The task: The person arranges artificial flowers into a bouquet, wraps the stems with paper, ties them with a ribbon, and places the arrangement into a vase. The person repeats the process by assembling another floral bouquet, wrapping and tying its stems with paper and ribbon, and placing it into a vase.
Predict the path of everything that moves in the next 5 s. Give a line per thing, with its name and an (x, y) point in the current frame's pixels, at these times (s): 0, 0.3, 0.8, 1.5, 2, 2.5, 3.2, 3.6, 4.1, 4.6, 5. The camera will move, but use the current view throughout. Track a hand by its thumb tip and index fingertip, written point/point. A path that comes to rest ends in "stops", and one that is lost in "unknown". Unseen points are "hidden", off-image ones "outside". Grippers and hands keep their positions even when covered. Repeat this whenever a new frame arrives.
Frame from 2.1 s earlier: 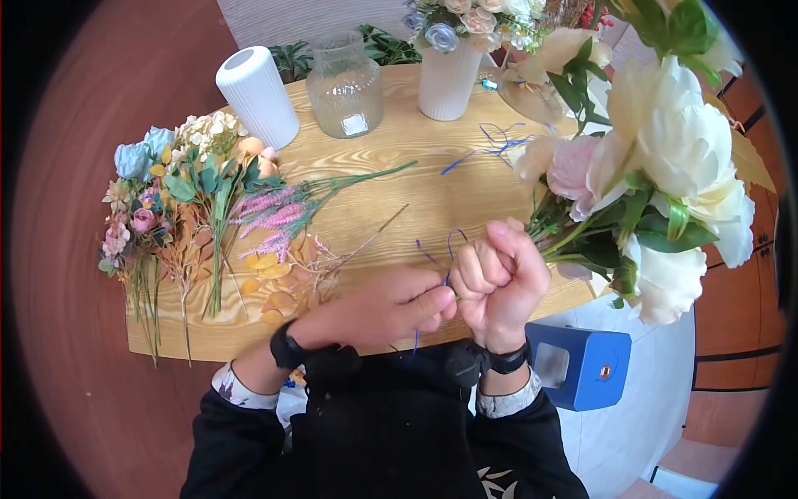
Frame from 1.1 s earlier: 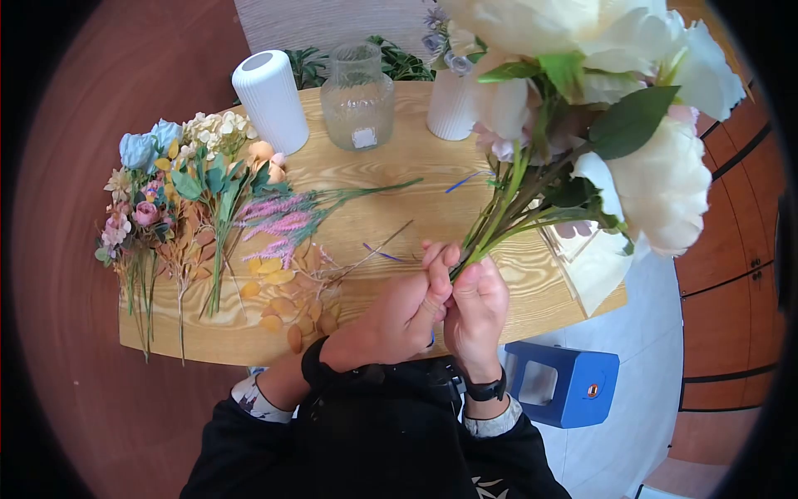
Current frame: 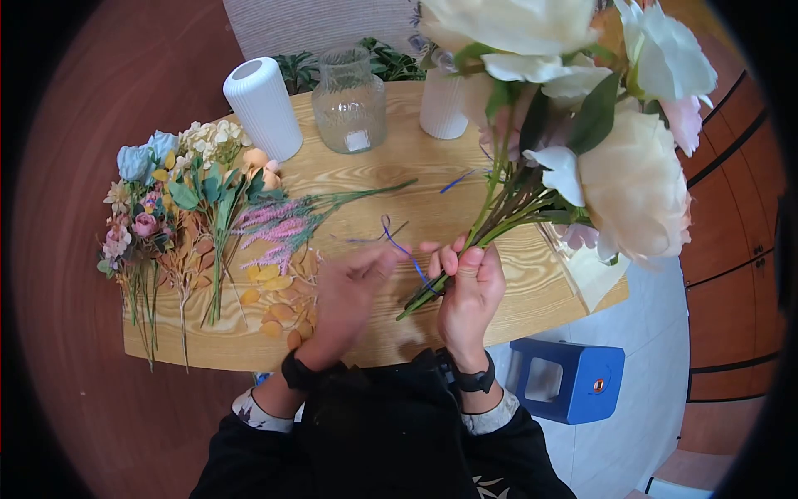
white and pink peony bouquet: (555, 137) (488, 128) (467, 122) (413, 162) (416, 161) (420, 166) (411, 164) (379, 164) (360, 174) (372, 173) (339, 184)
thin blue ribbon: (409, 256) (400, 263) (362, 141) (443, 269) (444, 280) (446, 289) (459, 322) (539, 261) (422, 297) (428, 297) (414, 305)
left hand: (397, 260)/(406, 255) (399, 239)/(415, 241) (354, 196)/(364, 195) (411, 277)/(425, 262) (430, 280)/(428, 284) (433, 276)/(424, 278) (456, 309)/(446, 311) (508, 328)/(512, 308) (438, 268)/(441, 300) (419, 261)/(432, 269) (443, 283)/(445, 287)
right hand: (473, 244)/(453, 248) (447, 245)/(427, 250) (468, 256)/(441, 264) (435, 282)/(421, 266) (436, 281)/(430, 241) (426, 286)/(430, 247) (413, 292)/(411, 271) (405, 288)/(391, 285) (404, 302)/(383, 316) (407, 301)/(388, 304) (394, 312)/(380, 321)

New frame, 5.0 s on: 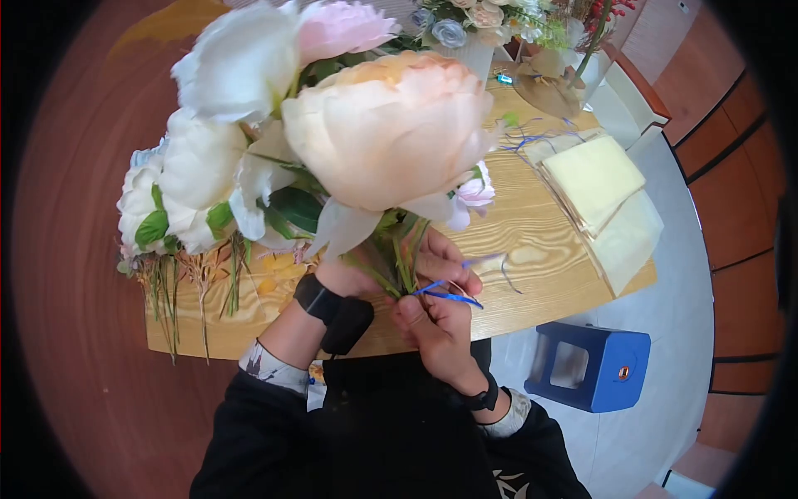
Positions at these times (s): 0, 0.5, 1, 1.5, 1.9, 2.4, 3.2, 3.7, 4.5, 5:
white and pink peony bouquet: (343, 168) (405, 149) (373, 157) (410, 143) (457, 138) (454, 138) (480, 140) (467, 143) (455, 162) (475, 163)
thin blue ribbon: (426, 291) (448, 278) (444, 288) (475, 265) (448, 283) (430, 309) (481, 285) (479, 297) (448, 286) (485, 294)
left hand: (456, 267)/(459, 271) (397, 243)/(408, 235) (429, 238)/(441, 232) (451, 281)/(458, 268) (430, 291)/(433, 282) (421, 318)/(418, 309) (400, 271)/(419, 278) (435, 234)/(459, 238) (421, 279)/(419, 297) (475, 321)/(482, 308)
right hand: (405, 299)/(392, 307) (430, 279)/(416, 276) (421, 295)/(411, 297) (427, 280)/(426, 279) (447, 269)/(438, 263) (445, 271)/(432, 263) (467, 286)/(445, 299) (469, 293)/(442, 298) (461, 277)/(445, 295) (453, 286)/(444, 294)

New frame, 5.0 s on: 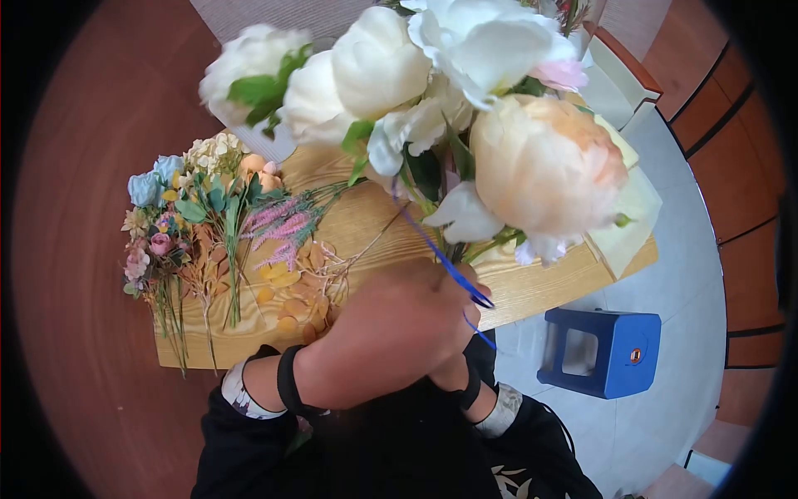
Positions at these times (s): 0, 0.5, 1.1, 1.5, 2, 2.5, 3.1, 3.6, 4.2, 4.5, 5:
white and pink peony bouquet: (449, 156) (408, 162) (375, 164) (388, 170) (441, 155) (453, 159) (461, 150) (477, 147) (478, 148) (483, 141) (457, 142)
thin blue ribbon: (468, 287) (474, 376) (453, 300) (436, 293) (427, 277) (425, 280) (404, 309) (411, 327) (411, 325) (424, 335) (436, 299)
left hand: (455, 315)/(461, 301) (498, 342)/(525, 319) (425, 252)/(455, 265) (385, 261)/(390, 268) (400, 270)/(405, 292) (386, 245)/(399, 267) (314, 269)/(309, 279) (342, 265)/(353, 265) (309, 285)/(307, 300) (363, 298)/(364, 286) (436, 322)/(435, 305)
right hand: (437, 282)/(431, 290) (423, 286)/(417, 300) (414, 294)/(403, 318) (423, 283)/(409, 293) (450, 269)/(431, 283) (456, 268)/(437, 276) (466, 264)/(445, 273) (469, 263)/(448, 272) (469, 262)/(448, 272) (469, 266)/(446, 276) (454, 279)/(433, 295)

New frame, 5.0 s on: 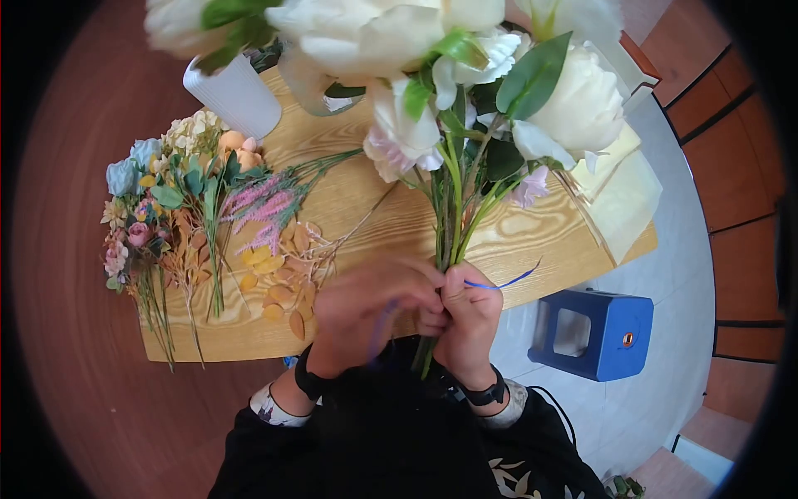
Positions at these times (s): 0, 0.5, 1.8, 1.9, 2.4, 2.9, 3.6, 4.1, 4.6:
white and pink peony bouquet: (461, 112) (421, 111) (353, 156) (358, 157) (345, 150) (411, 149) (400, 163) (377, 164) (389, 157)
thin blue ribbon: (436, 289) (414, 288) (494, 295) (490, 299) (430, 302) (412, 293) (415, 306) (453, 306) (426, 298)
left hand: (437, 316)/(436, 297) (395, 279)/(410, 291) (443, 300)/(471, 283) (443, 298)/(468, 281) (402, 262)/(421, 270) (365, 255)/(379, 257) (379, 306)/(392, 325) (421, 306)/(443, 296) (381, 310)/(391, 291)
right hand: (456, 267)/(432, 284) (439, 274)/(422, 300) (407, 292)/(402, 284) (408, 290)/(399, 286) (408, 288)/(389, 312) (422, 286)/(402, 296) (416, 309)/(405, 300) (403, 306)/(403, 299) (430, 294)/(411, 304)

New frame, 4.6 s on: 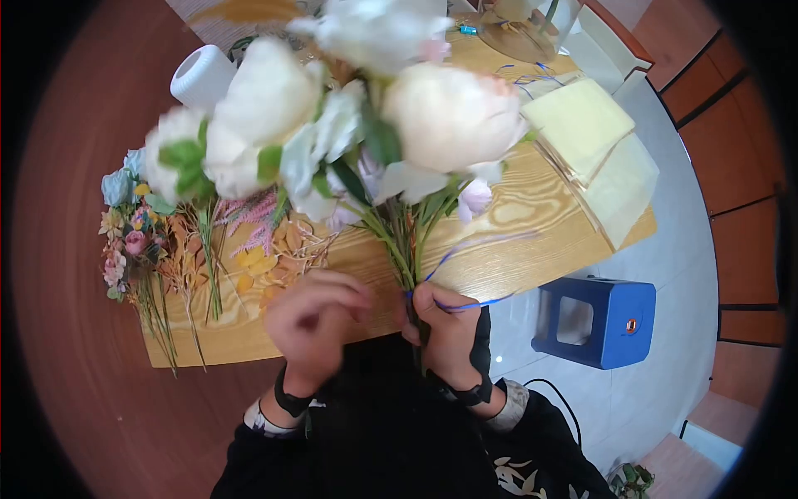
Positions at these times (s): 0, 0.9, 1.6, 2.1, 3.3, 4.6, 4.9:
white and pink peony bouquet: (374, 150) (387, 155) (376, 171) (373, 169) (380, 176) (390, 179) (380, 176)
thin blue ribbon: (418, 291) (418, 286) (413, 287) (398, 286) (408, 302) (417, 293) (408, 298)
left hand: (371, 305)/(379, 285) (397, 289)/(403, 273) (397, 294)/(395, 284) (396, 293)/(395, 289) (398, 304)/(398, 294) (395, 314)/(392, 305) (386, 298)/(391, 309)
right hand: (422, 287)/(404, 297) (424, 270)/(400, 285) (422, 298)/(424, 288) (401, 291)/(401, 275) (418, 296)/(416, 293) (448, 274)/(435, 291) (439, 280)/(427, 298)

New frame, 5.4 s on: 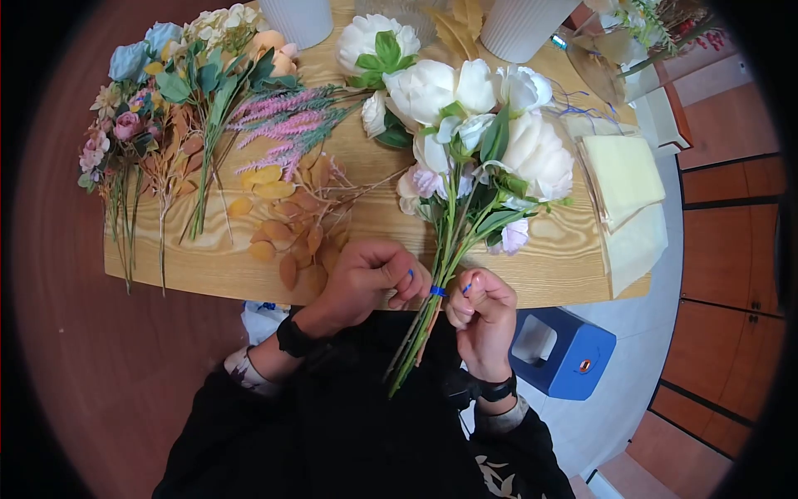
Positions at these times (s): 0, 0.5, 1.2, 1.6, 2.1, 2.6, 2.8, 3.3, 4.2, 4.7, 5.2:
white and pink peony bouquet: (461, 156) (459, 158) (465, 154) (466, 153) (463, 158) (456, 151) (456, 152) (455, 153) (457, 154) (460, 155) (471, 135)
thin blue ribbon: (438, 291) (436, 290) (439, 285) (444, 285) (444, 286) (430, 280) (431, 275) (438, 267) (437, 276) (434, 286) (438, 287)
left hand: (408, 259)/(403, 288) (404, 256)/(399, 288) (413, 270)/(404, 219) (434, 282)/(437, 265) (436, 297)/(443, 292) (428, 278)/(431, 277) (429, 276)/(431, 270) (420, 297)/(436, 282) (420, 300)/(439, 289) (399, 290)/(404, 288) (437, 300)/(444, 286)
right hand: (481, 270)/(463, 290) (483, 274)/(468, 292) (476, 278)/(459, 287) (472, 281)/(456, 288) (462, 289)/(460, 286) (439, 290)/(442, 279) (439, 285)/(440, 275) (436, 290)/(438, 284) (443, 290)/(440, 288) (473, 295)/(472, 295) (482, 323)/(495, 295)

